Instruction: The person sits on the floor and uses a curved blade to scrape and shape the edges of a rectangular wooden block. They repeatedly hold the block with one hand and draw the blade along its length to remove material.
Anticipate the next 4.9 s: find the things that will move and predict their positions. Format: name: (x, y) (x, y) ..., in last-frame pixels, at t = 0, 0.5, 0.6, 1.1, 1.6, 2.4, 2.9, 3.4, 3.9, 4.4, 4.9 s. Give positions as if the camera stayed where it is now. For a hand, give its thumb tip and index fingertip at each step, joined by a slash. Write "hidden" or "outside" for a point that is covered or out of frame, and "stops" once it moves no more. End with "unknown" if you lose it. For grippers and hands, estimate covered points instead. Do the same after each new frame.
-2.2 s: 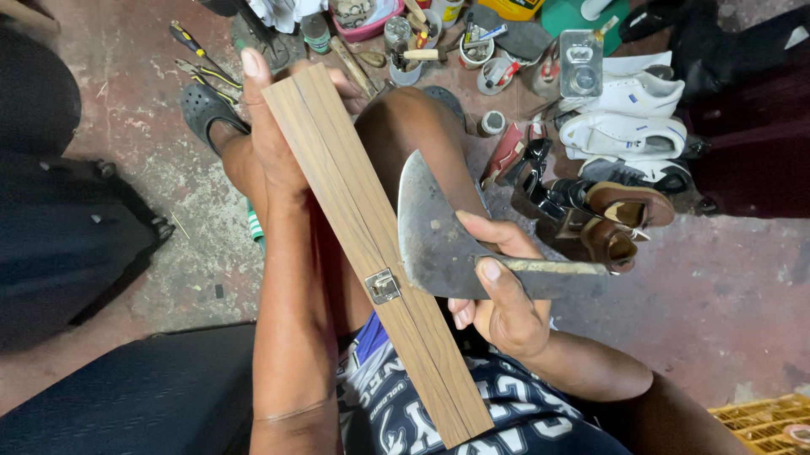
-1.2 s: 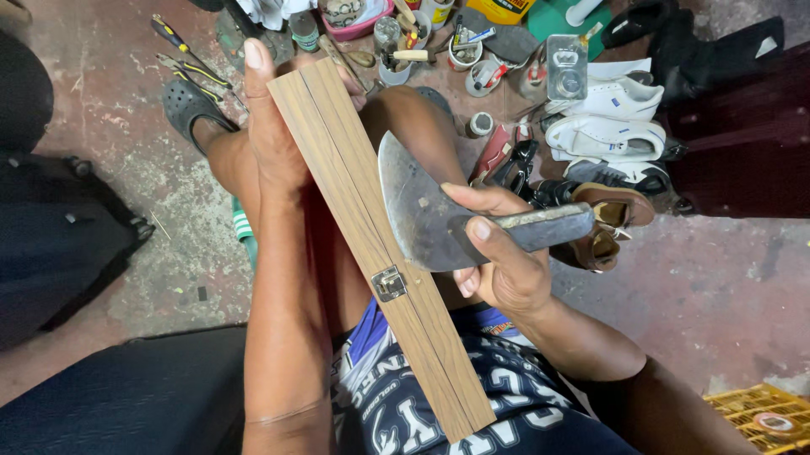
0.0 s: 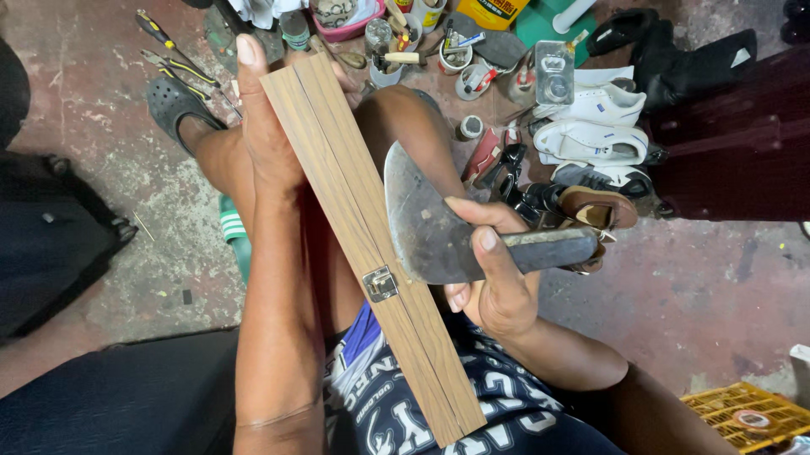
wooden box with metal latch: (368, 249) (370, 249) (372, 248) (374, 248) (378, 249) (386, 245) (372, 248) stops
curved steel blade: (456, 246) (463, 249) (462, 246) (464, 244) (458, 232) (446, 215) (450, 230) (451, 229) (444, 224) (455, 227) (442, 223)
left hand: (231, 41)/(332, 82) (239, 45)/(340, 82) (236, 41)/(342, 87) (248, 44)/(343, 83) (253, 45)/(348, 84) (243, 32)/(334, 61) (225, 34)/(329, 64) (225, 36)/(333, 62) (235, 34)/(336, 54) (243, 40)/(340, 67) (234, 31)/(336, 59)
right hand: (492, 235)/(457, 209) (491, 241)/(461, 211) (492, 231)/(455, 206) (497, 233)/(462, 205) (496, 221)/(458, 196) (459, 216)/(435, 174) (462, 218)/(440, 199) (461, 217)/(443, 200) (465, 215)/(439, 197) (465, 217)/(437, 205) (462, 210)/(437, 194)

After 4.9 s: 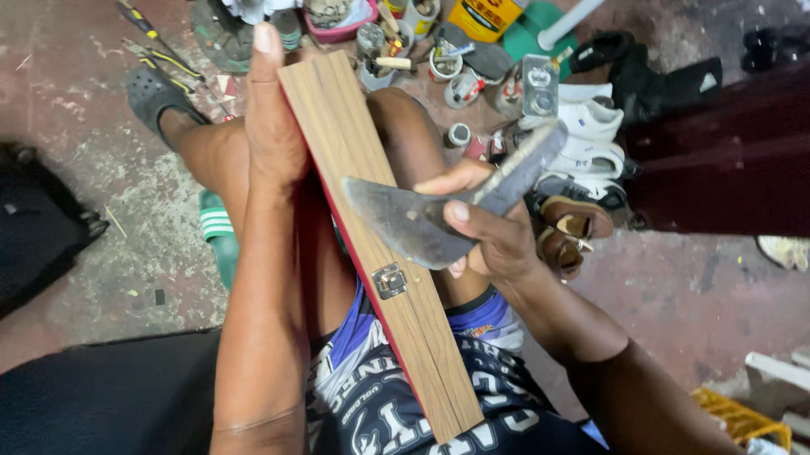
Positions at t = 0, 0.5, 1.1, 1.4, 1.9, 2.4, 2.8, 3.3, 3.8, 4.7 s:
wooden box with metal latch: (377, 245) (379, 244) (386, 229) (411, 220) (444, 223) (441, 214) (412, 208) (371, 202) (374, 188) (329, 217)
curved steel blade: (440, 222) (456, 229) (515, 197) (530, 193) (541, 201) (547, 196) (509, 189) (463, 181) (440, 194) (391, 195)
left hand: (249, 24)/(343, 59) (249, 26)/(341, 55) (301, 113)/(304, 107) (427, 242)/(418, 223) (454, 241)/(440, 224) (444, 241)/(437, 216) (332, 210)/(338, 227) (388, 237)/(382, 220) (331, 208)/(298, 167) outside/(306, 30)
right hand: (461, 210)/(436, 195) (466, 216)/(442, 202) (540, 187)/(507, 165) (553, 183)/(527, 162) (564, 190)/(533, 169) (569, 195)/(534, 161) (526, 193)/(500, 154) (478, 182)/(462, 143) (451, 191)/(435, 171) (401, 186)/(392, 168)

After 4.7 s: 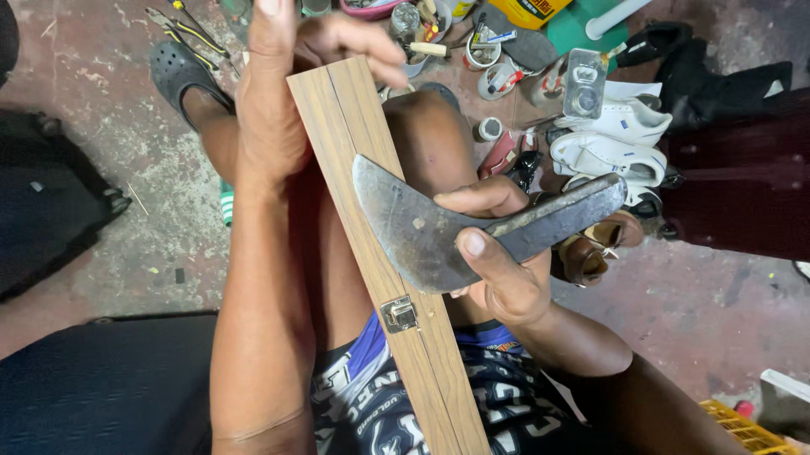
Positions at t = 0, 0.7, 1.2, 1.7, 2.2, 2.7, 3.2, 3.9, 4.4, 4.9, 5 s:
wooden box with metal latch: (386, 263) (401, 270) (411, 271) (411, 270) (416, 276) (415, 280) (420, 281) (435, 279) (428, 277) stops
curved steel blade: (453, 240) (470, 245) (492, 248) (493, 258) (503, 266) (496, 263) (504, 267) (499, 258) (514, 268) stops
left hand: outside/(376, 52) (298, 4)/(384, 85) (318, 5)/(397, 87) (320, 0)/(393, 86) (335, 8)/(397, 96) (330, 20)/(402, 93) (335, 9)/(406, 84) (362, 11)/(421, 86) (365, 13)/(419, 91) (348, 15)/(412, 87) (348, 18)/(409, 88)
right hand: (468, 234)/(454, 208) (486, 247)/(473, 216) (515, 250)/(502, 212) (508, 249)/(500, 226) (523, 264)/(502, 235) (518, 260)/(496, 234) (525, 260)/(497, 240) (522, 255)/(494, 236) (532, 259)/(507, 239) stops

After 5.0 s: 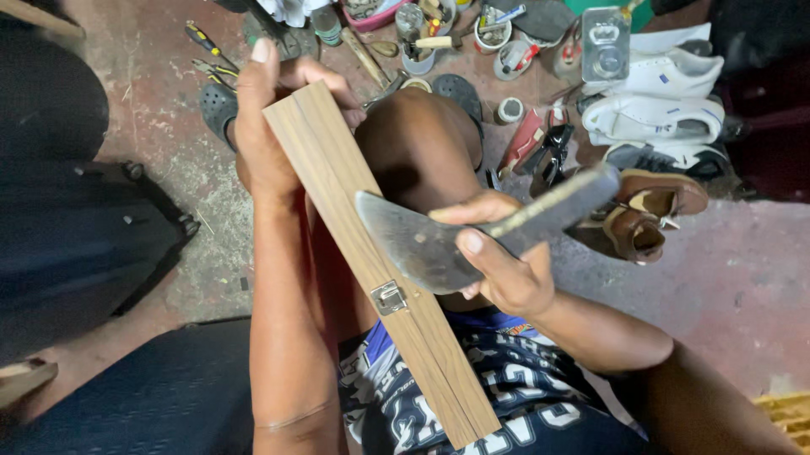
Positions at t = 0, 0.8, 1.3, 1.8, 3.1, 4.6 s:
curved steel blade: (456, 248) (456, 242) (443, 238) (458, 249) (432, 227) (452, 240)
right hand: (466, 237)/(446, 221) (468, 237)/(448, 218) (462, 236)/(441, 215) (469, 238)/(451, 220) (448, 226)/(429, 200) (466, 234)/(443, 213)

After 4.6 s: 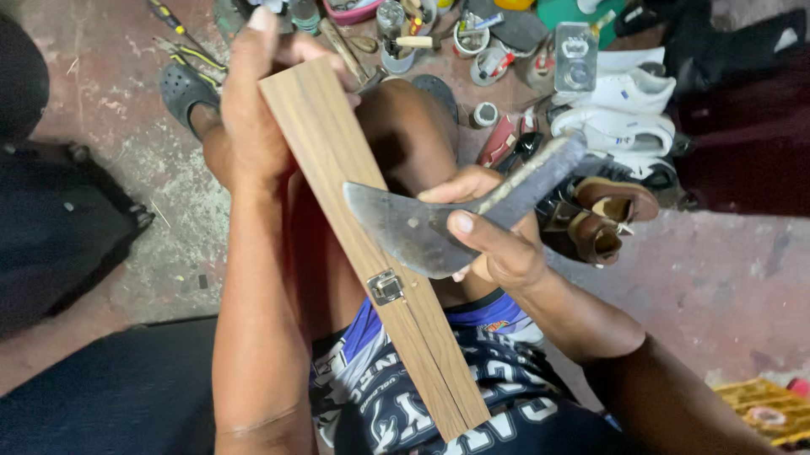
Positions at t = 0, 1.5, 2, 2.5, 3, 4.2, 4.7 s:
curved steel blade: (445, 229) (455, 256) (451, 253) (445, 240) (441, 232) (440, 222) (439, 223)
left hand: (248, 21)/(334, 75) (237, 12)/(324, 74) (232, 12)/(322, 70) (235, 14)/(325, 76) (240, 15)/(325, 71) (252, 14)/(333, 72) (251, 12)/(323, 64)
right hand: (462, 222)/(436, 202) (462, 257)/(455, 217) (457, 254)/(449, 209) (456, 246)/(448, 200) (458, 236)/(436, 201) (461, 227)/(436, 193) (457, 222)/(429, 194)

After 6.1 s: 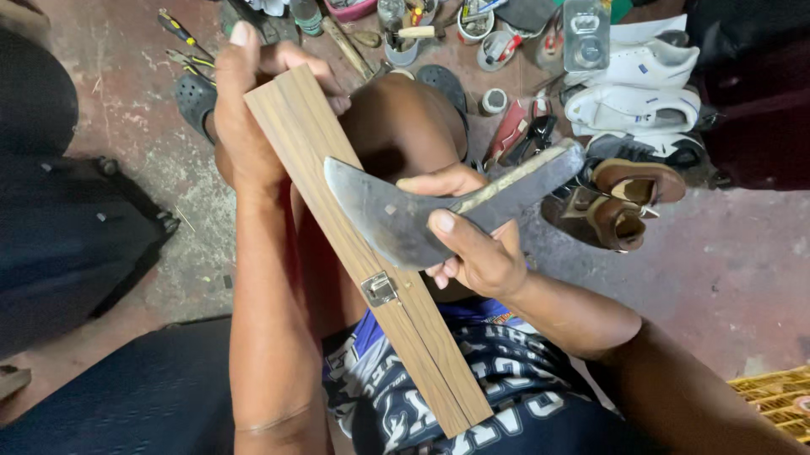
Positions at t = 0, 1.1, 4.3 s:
wooden box with metal latch: (363, 252) (346, 254) hidden
curved steel blade: (425, 221) (469, 200) (420, 67)
left hand: (233, 32)/(315, 79) (193, 32)/(298, 85) outside
right hand: (447, 221)/(421, 195) (489, 207)/(465, 164) (447, 100)/(425, 64)

